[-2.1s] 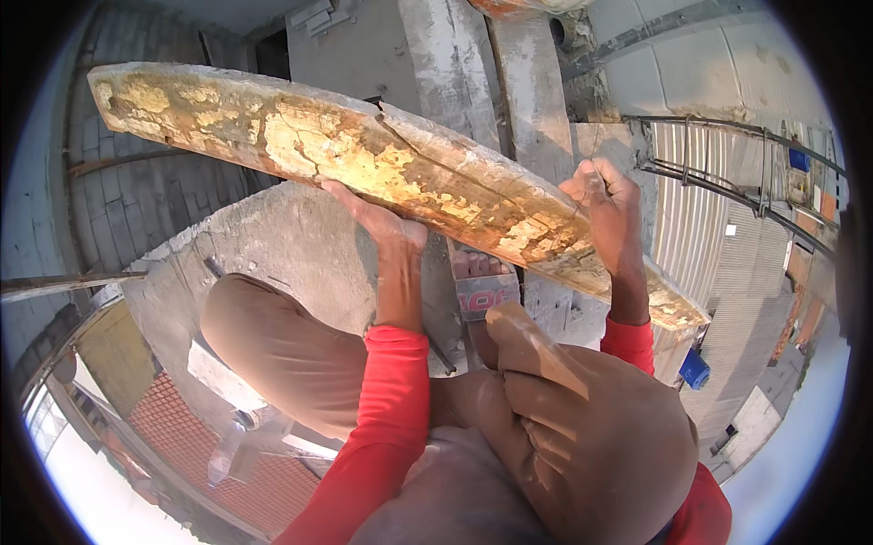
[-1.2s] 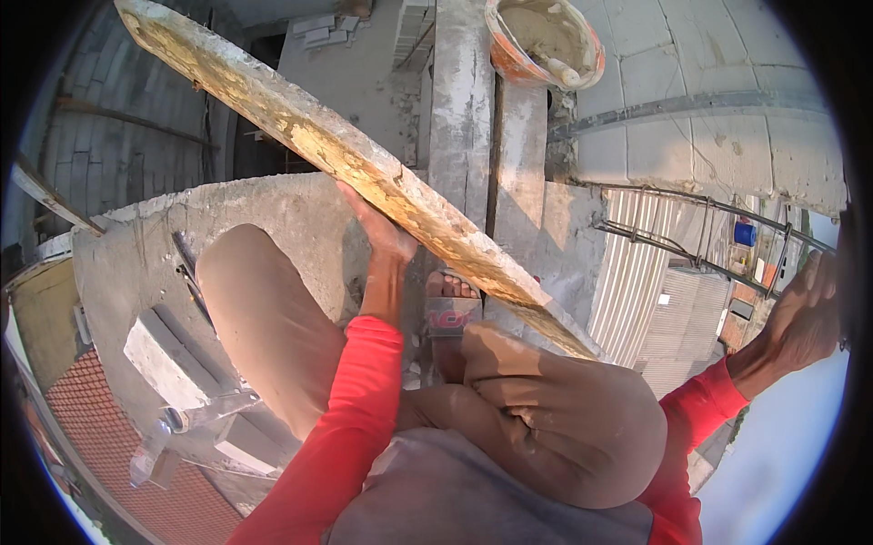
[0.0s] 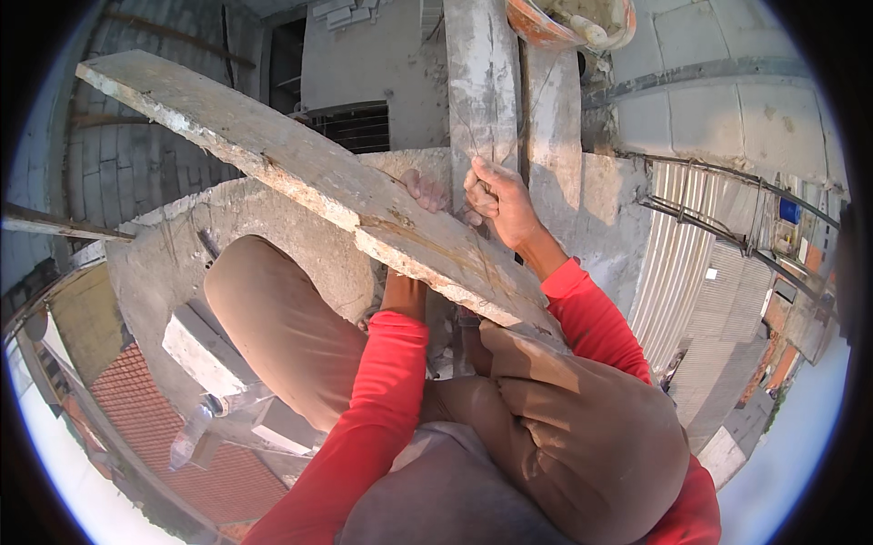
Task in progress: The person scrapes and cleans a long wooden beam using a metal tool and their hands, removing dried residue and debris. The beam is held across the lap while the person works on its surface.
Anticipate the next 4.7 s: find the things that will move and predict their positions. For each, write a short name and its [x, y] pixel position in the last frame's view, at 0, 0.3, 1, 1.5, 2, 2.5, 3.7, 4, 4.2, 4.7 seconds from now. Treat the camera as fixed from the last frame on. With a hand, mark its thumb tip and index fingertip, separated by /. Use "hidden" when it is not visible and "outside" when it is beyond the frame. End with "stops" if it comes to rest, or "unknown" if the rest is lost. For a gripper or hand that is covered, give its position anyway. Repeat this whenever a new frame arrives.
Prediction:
long weathered wooden plank: [375, 211] [374, 212] [362, 207] [369, 205] [379, 188] [395, 147] [419, 166] [403, 143] [432, 185] [440, 179]
thin tie wire: [475, 150] [482, 153] [463, 175] [482, 155] [471, 193] hidden [314, 277] [411, 205] [498, 150] [503, 109]
left hand: [397, 187]/[412, 195] [403, 187]/[419, 187] [410, 183]/[440, 177] [417, 190]/[442, 208] [393, 178]/[424, 184] [383, 176]/[407, 170] [401, 286]/[389, 284] [447, 224]/[448, 220] [470, 145]/[478, 135] [502, 75]/[482, 42]
right hand: [479, 160]/[470, 188] [496, 130]/[480, 160] [470, 163]/[457, 194] [490, 144]/[473, 184] [482, 159]/[481, 204] [485, 156]/[505, 170] [502, 167]/[504, 178] [495, 170]/[495, 176] [495, 198]/[487, 191] [481, 157]/[490, 178]

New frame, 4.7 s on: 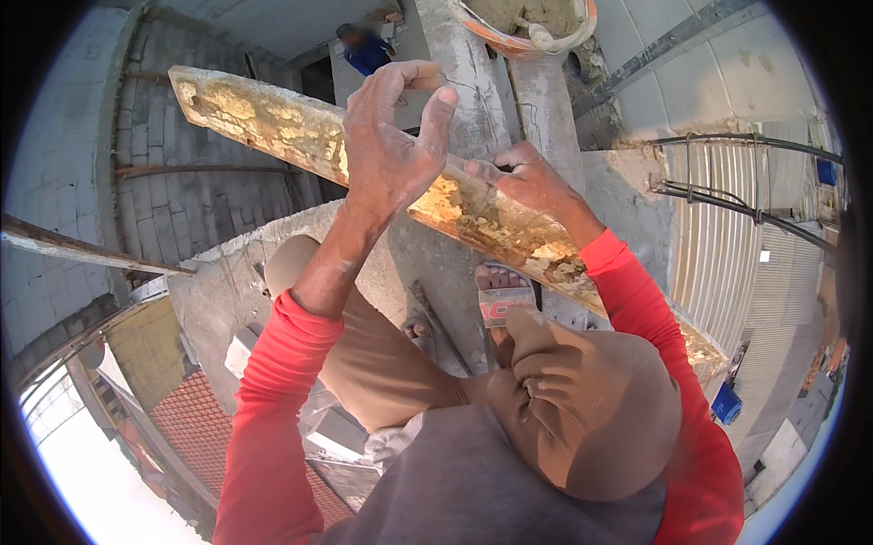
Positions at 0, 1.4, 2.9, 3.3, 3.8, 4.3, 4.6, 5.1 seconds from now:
long weathered wooden plank: [443, 198] [414, 218] [389, 212] [381, 214] [387, 213] [377, 217] [380, 210] [349, 196]
thin tie wire: [475, 129] [495, 146] [521, 157] [518, 151] [520, 153] [520, 148] [528, 143] [543, 125]
left hand: [451, 106]/[434, 81] [441, 171]/[424, 193] [280, 99]/[314, 88] [270, 107]/[304, 91] [238, 111]/[272, 91] [180, 173]/[206, 134] [131, 219]/[127, 195] [324, 325]/[332, 325]
right hand: [472, 173]/[490, 189] [508, 150]/[517, 150] [519, 154]/[527, 154] [518, 151]/[527, 152] [517, 152]/[526, 153] [517, 151]/[525, 149] [522, 147]/[529, 145] [529, 141]/[534, 137]

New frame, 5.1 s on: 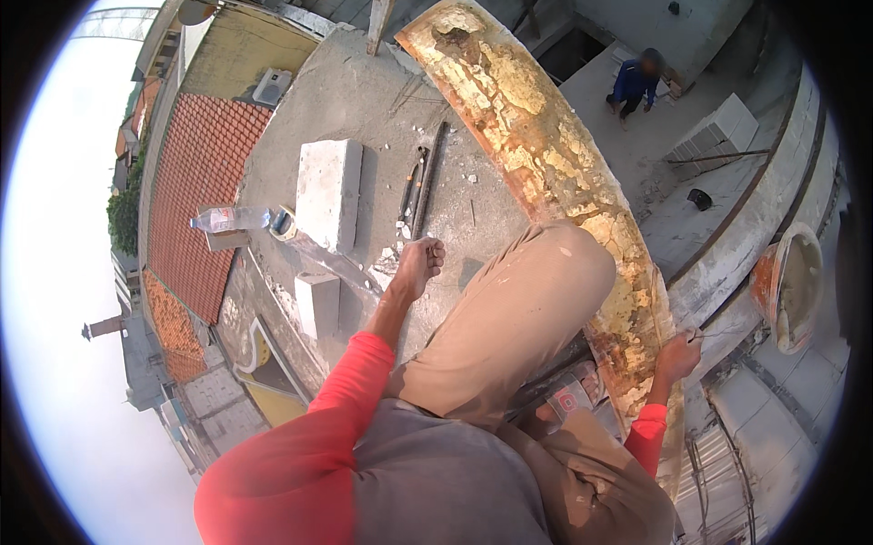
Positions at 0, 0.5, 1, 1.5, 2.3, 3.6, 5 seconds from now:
long weathered wooden plank: [600, 211] [612, 266] [660, 322] stops
thin tie wire: [707, 334] [697, 331] [699, 314] [675, 295] [682, 295] [681, 303] [674, 302]
left hand: [436, 236]/[442, 244] [531, 171]/[533, 160] [644, 365]/[639, 350] [657, 325]/[641, 322] [661, 307]/[654, 301] [662, 298]/[651, 286] [662, 302]/[648, 286]
right hand: [691, 330]/[693, 329] [691, 325]/[690, 329] [700, 307]/[681, 328] [685, 284]/[678, 283] [701, 292]/[695, 288] [704, 305]/[698, 304] [714, 295]/[705, 299]

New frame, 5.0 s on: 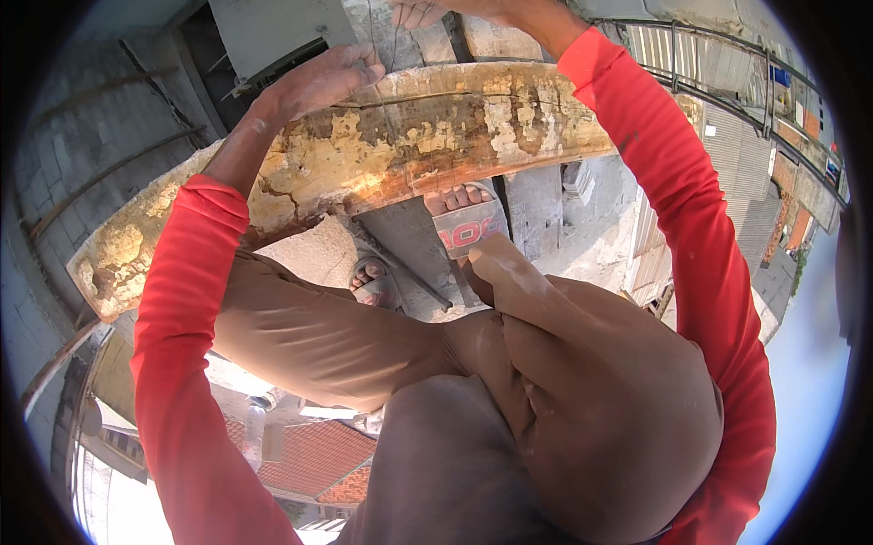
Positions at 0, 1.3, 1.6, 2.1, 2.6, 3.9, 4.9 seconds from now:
thin tie wire: [391, 54] [389, 50] [389, 64] [370, 40] outside hidden hidden
left hand: [386, 71]/[367, 81] [387, 66]/[374, 76] [375, 79]/[365, 82] [402, 169]/[393, 177] [414, 183]/[406, 176] [450, 121]/[423, 102] [352, 111]/[352, 115]
right hand: outside/[401, 6] [391, 17]/[391, 29] [394, 45]/[405, 56] [365, 3]/[360, 7] outside [360, 196]/[376, 195] [519, 270]/[510, 271]

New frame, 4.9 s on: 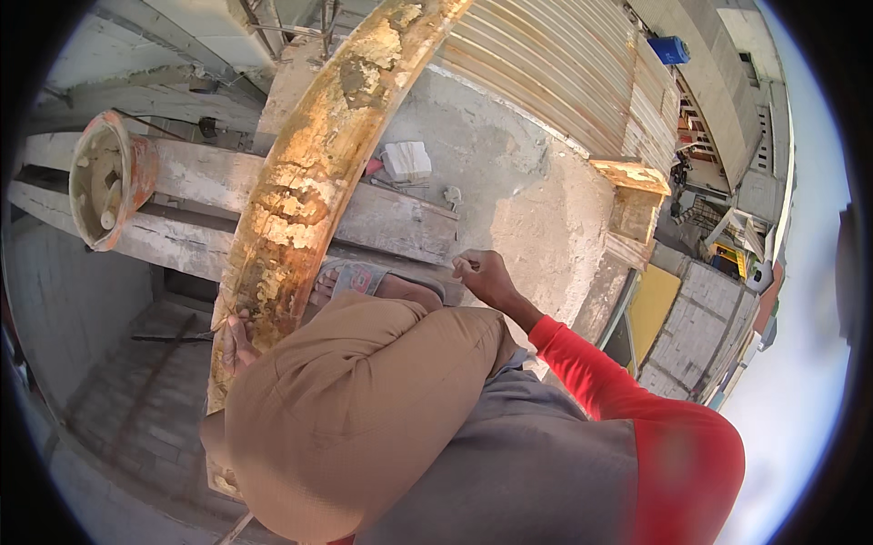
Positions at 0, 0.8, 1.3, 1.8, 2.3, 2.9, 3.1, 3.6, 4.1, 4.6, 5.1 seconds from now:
thin tie wire: hidden [257, 288] [240, 280] [247, 271] [258, 264] [230, 233] [219, 239] [241, 245] stops
left hand: [233, 313]/[240, 309] [242, 302]/[247, 294] [214, 327]/[222, 300] [215, 335]/[226, 310] [220, 337]/[242, 333] [176, 225]/[196, 235] [147, 294]/[166, 295] [199, 438]/[201, 411] [202, 407]/[229, 389] [209, 390]/[227, 380] [237, 278]/[226, 278]
right hand: [454, 264]/[454, 268] [230, 310]/[235, 304] [230, 268]/[235, 265] [226, 262]/[237, 254] [227, 259]/[240, 248] [241, 278]/[235, 275] [242, 273]/[236, 270] [240, 271]/[240, 267] [234, 276]/[233, 270] [237, 275]/[227, 271] [213, 267]/[205, 263]

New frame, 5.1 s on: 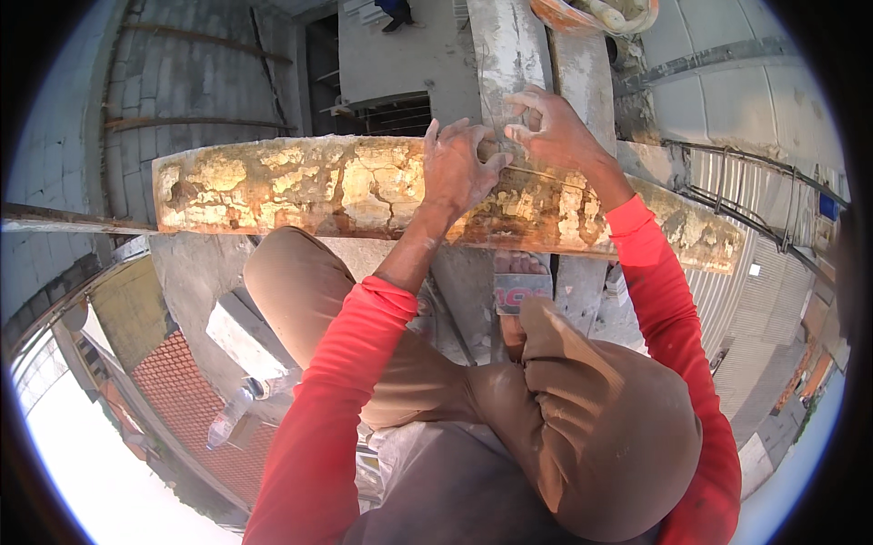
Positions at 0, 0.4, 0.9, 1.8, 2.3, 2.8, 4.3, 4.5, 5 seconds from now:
metal pincer pliers: hidden hidden hidden [281, 277] [191, 298] [617, 215] [581, 141] [570, 126] [574, 179]
thin tie wire: [502, 136] [505, 137] [529, 141] [529, 141] [529, 141] [529, 141] [523, 146] [525, 156] [535, 166]
left hand: [504, 157]/[490, 138] [496, 140]/[488, 138] [207, 179]/[212, 161] [288, 282]/[286, 290] [183, 315]/[198, 304] [513, 197]/[495, 187] [482, 184]/[449, 163] [478, 182]/[449, 162] [472, 174]/[452, 159]
right hand: [512, 126]/[503, 109] [510, 132]/[515, 137] [559, 194]/[559, 181] [560, 196]/[560, 188] [451, 207]/[445, 183] [612, 191]/[595, 190] [587, 149]/[604, 147] [581, 154]/[592, 145] [573, 196]/[579, 182]

